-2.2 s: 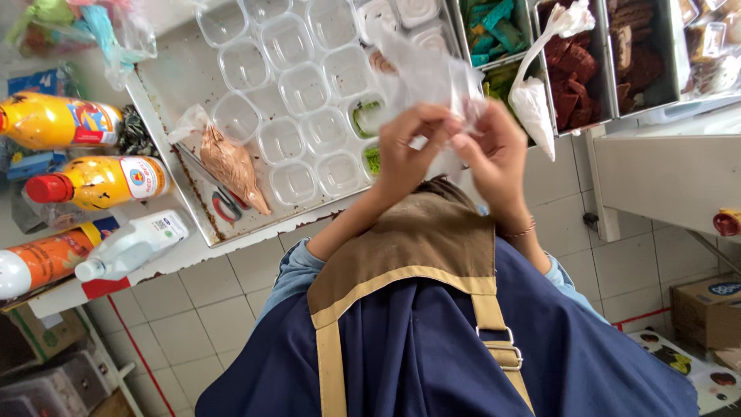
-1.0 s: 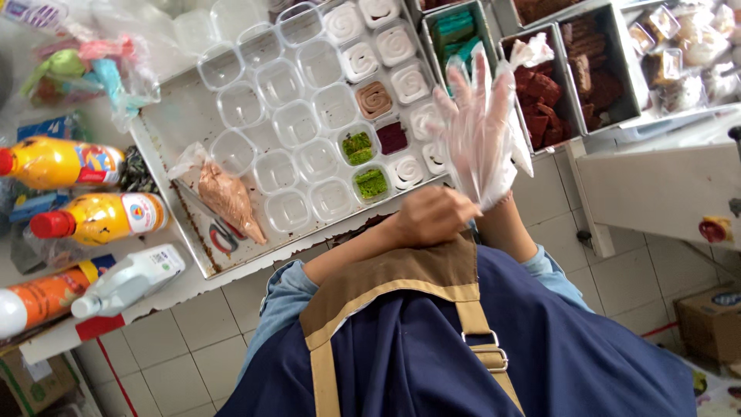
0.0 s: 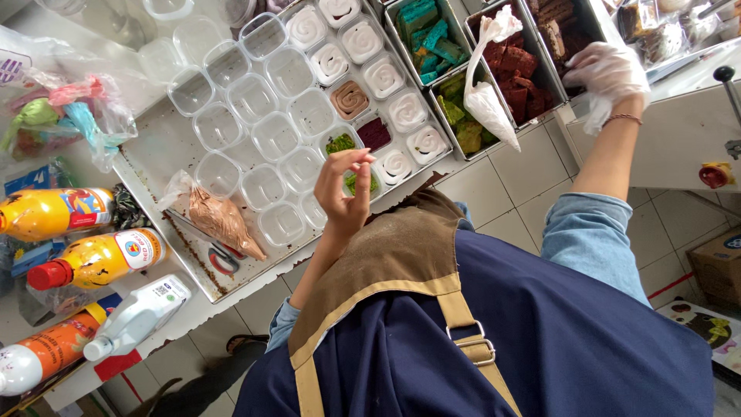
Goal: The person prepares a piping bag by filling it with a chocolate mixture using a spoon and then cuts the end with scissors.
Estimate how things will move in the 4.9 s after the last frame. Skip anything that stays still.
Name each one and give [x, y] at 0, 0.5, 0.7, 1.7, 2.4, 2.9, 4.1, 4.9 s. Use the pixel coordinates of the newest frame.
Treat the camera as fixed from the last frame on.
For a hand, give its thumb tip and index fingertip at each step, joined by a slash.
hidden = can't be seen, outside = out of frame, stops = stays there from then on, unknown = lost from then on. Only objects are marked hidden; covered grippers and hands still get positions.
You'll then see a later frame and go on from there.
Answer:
brown cake slice: hidden hidden hidden hidden [448, 41] [338, 101] stops
brown cake slice: hidden hidden hidden hidden [450, 45] [337, 98] [348, 80] [352, 77]
left hand: [366, 160]/[366, 151] [352, 153]/[353, 145] [353, 152]/[355, 145] [348, 156]/[351, 149] [274, 169]/[276, 161] [258, 185]/[259, 177] [265, 178]/[267, 170] [273, 177]/[274, 170]
right hand: [568, 81]/[571, 65] [598, 38]/[598, 36] [588, 29]/[588, 31] [552, 45]/[568, 33] [465, 27]/[464, 21] [338, 91]/[340, 90] [345, 62]/[344, 45] [355, 69]/[355, 52]

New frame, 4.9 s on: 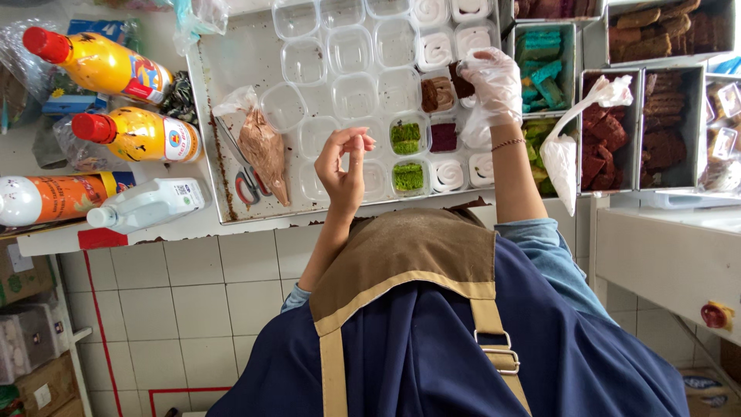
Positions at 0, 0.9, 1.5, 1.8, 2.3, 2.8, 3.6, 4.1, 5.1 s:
white cream piping bag: [559, 156] [559, 156] [559, 156] [559, 156] [559, 156] [559, 156] [559, 156] [559, 156] [571, 128]
brown cake slice: [461, 79] [440, 94] [439, 98] [438, 97] [442, 95] stops
left hand: [359, 138]/[364, 132] [361, 138]/[365, 132] [361, 139]/[366, 133] [361, 138]/[365, 133] [363, 139]/[369, 133] [368, 139]/[373, 132] [377, 132]/[382, 129] [409, 141]/[407, 125] [428, 155]/[431, 150]
right hand: [463, 72]/[471, 56] [439, 80]/[447, 85] [454, 83]/[439, 81] [454, 91]/[448, 88] [436, 95]/[429, 88] [484, 71]/[485, 57] [621, 93]/[657, 73] [481, 153]/[440, 122] [559, 159]/[579, 130]

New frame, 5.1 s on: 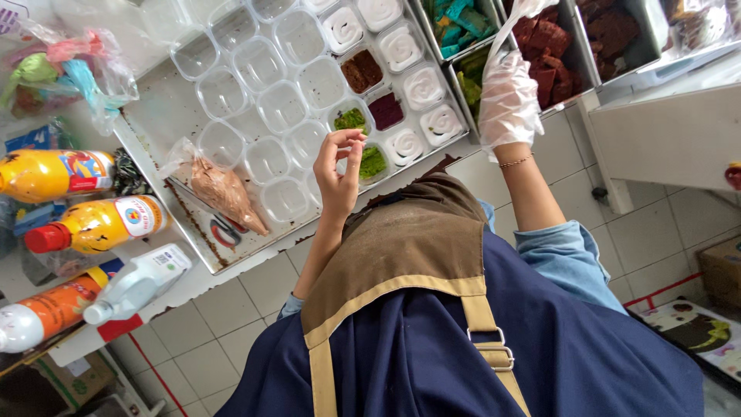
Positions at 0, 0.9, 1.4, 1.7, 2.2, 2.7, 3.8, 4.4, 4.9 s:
white cream piping bag: [504, 52] outside [566, 27] stops
teal cake slice: hidden hidden hidden outside [442, 33] [436, 70] [404, 153] stops
teal cake slice: hidden hidden hidden hidden hidden [433, 60] [397, 140] [390, 146] [387, 144]
left hand: [357, 142]/[359, 135] [366, 135]/[365, 127] [350, 151]/[348, 142] [343, 147]/[343, 138] [347, 140]/[347, 132] [343, 145]/[343, 136] [337, 156]/[338, 147] [335, 156]/[336, 147] [341, 150]/[343, 141]
right hand: [501, 89]/[508, 53] [554, 9]/outside outside [448, 0]/outside [466, 24]/[483, 20] [435, 64]/[430, 58] [397, 145]/[392, 139] [393, 132]/[404, 129] [397, 140]/[403, 145]

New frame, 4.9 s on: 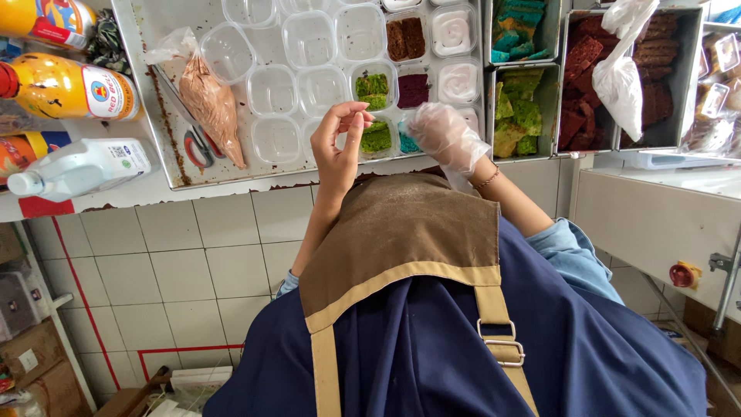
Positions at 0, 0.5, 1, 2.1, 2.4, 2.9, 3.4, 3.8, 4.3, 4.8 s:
teal cake slice: hidden hidden hidden [548, 3] outside [457, 115] [450, 122] [447, 125] [455, 124] [455, 124]
left hand: [360, 114]/[365, 106] [363, 114]/[367, 107] [374, 107]/[378, 99] [365, 106]/[369, 99] [365, 104]/[369, 97] [365, 106]/[369, 99] [370, 104]/[374, 97] stops
right hand: [413, 127]/[417, 134] [426, 119]/[422, 111] [500, 45]/[500, 37] outside outside [457, 112]/[463, 97] [451, 116]/[454, 113] [464, 116]/[460, 124] [516, 18]/[514, 22] [515, 31]/[516, 30]

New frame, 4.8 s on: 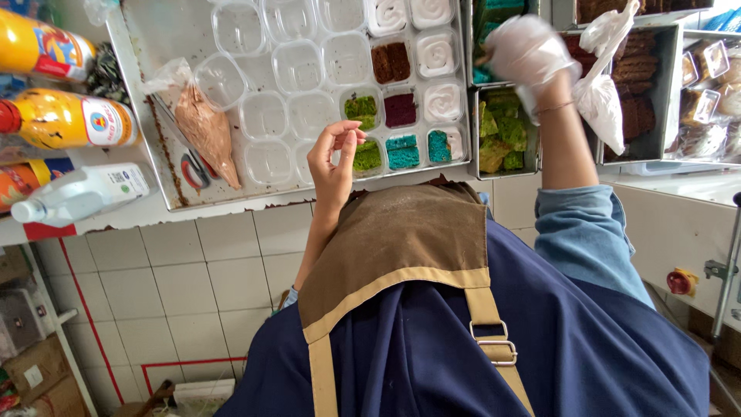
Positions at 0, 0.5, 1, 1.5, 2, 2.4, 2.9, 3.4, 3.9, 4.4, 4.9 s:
teal cake slice: hidden hidden hidden hidden [483, 93] [466, 120] [448, 148] [452, 145] stops
left hand: [353, 132]/[357, 124] [352, 131]/[356, 124] [360, 127]/[364, 120] [351, 132]/[355, 125] [355, 132]/[360, 125] [361, 138]/[366, 131] [361, 139]/[366, 132] [367, 136]/[371, 129] [366, 127]/[370, 120] [360, 128]/[364, 121] [372, 130]/[376, 123]
right hand: [496, 54]/[496, 53] [544, 14]/[546, 7] [506, 38]/[513, 48] [497, 63]/[513, 64] [491, 91]/[494, 73] [456, 127]/[455, 128] [457, 133]/[452, 138] [446, 142]/[445, 141] [456, 110]/[463, 100] [542, 46]/[539, 52] [510, 123]/[506, 129]

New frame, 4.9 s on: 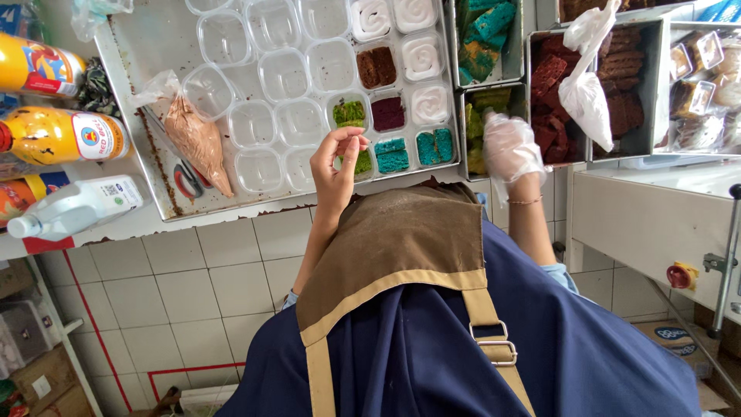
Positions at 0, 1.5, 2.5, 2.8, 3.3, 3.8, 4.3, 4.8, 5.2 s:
green cake slice: hidden hidden [471, 106] [421, 100] [413, 99] [421, 105] stops
left hand: [356, 139]/[360, 132] [361, 137]/[366, 130] [357, 139]/[362, 131] [343, 144]/[349, 137] [335, 143]/[340, 137] [339, 142]/[345, 136] stops
right hand: [498, 126]/[495, 131] [490, 148]/[495, 124] [475, 106]/[476, 88] [422, 100]/[424, 87] [417, 102]/[423, 92] [443, 96]/[449, 105] [445, 93]/[447, 101] [459, 87]/[462, 98] [435, 106]/[436, 107]

